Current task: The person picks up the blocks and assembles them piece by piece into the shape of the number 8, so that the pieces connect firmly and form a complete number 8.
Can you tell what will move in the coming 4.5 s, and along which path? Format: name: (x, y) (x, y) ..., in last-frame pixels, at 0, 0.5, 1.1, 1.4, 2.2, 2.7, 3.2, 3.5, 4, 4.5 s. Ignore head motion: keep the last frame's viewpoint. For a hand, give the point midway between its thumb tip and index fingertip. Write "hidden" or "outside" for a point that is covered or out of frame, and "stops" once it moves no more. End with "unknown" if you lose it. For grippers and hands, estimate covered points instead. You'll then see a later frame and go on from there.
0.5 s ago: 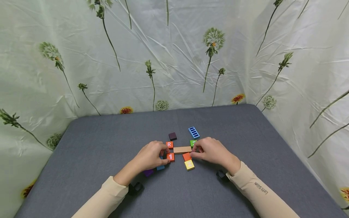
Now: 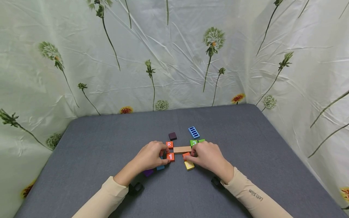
plain red square block: (187, 156) (185, 157) (182, 168) (181, 172) stops
yellow square block: (189, 165) (189, 167) (189, 167) (189, 169) (192, 165) (196, 157) stops
right hand: (188, 160) (187, 162) (183, 170) (183, 172) (191, 168) (195, 160) stops

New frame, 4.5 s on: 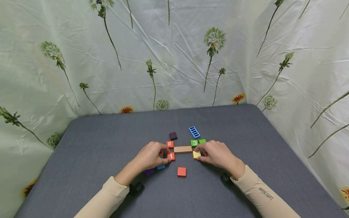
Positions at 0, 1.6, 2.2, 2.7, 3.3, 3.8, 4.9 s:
left hand: (167, 159) (167, 159) (168, 159) (168, 159) (165, 158) (170, 168) (179, 175)

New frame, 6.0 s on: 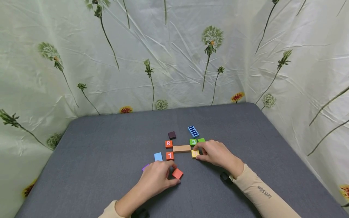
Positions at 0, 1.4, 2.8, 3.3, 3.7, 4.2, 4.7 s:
plain red square block: (178, 174) (174, 167) stops
left hand: (176, 177) (171, 172) (170, 169) (170, 169) (166, 163) (165, 158) (165, 158)

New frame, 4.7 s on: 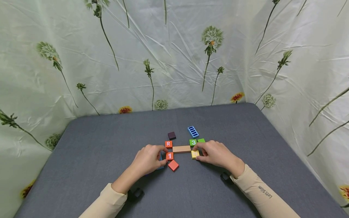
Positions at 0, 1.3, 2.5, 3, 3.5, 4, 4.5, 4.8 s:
plain green square block: (201, 140) (201, 140) (201, 140) (202, 143) (202, 143) (203, 144) (201, 147) (199, 149)
right hand: (194, 156) (194, 156) (203, 144) (202, 143) (203, 143) (203, 144) (203, 148) (201, 151)

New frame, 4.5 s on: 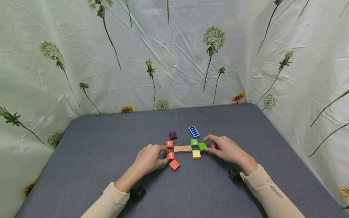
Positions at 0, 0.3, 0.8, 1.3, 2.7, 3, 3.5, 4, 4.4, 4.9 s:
plain green square block: (202, 147) (201, 149) (197, 156) (195, 161) stops
right hand: (204, 148) (202, 151) (199, 157) (196, 162) (193, 166) stops

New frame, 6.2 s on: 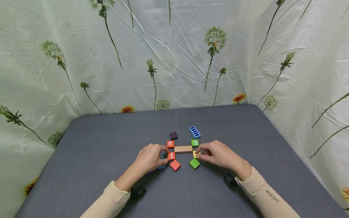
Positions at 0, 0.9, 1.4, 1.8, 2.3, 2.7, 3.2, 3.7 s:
blue ladder-patterned rectangular block: (195, 132) (195, 132) (195, 131) (195, 132) (195, 131) (198, 130) (205, 130) (206, 131)
right hand: (195, 158) (198, 138) (197, 135) (196, 134) (197, 134) (201, 133) (208, 132) (209, 133)

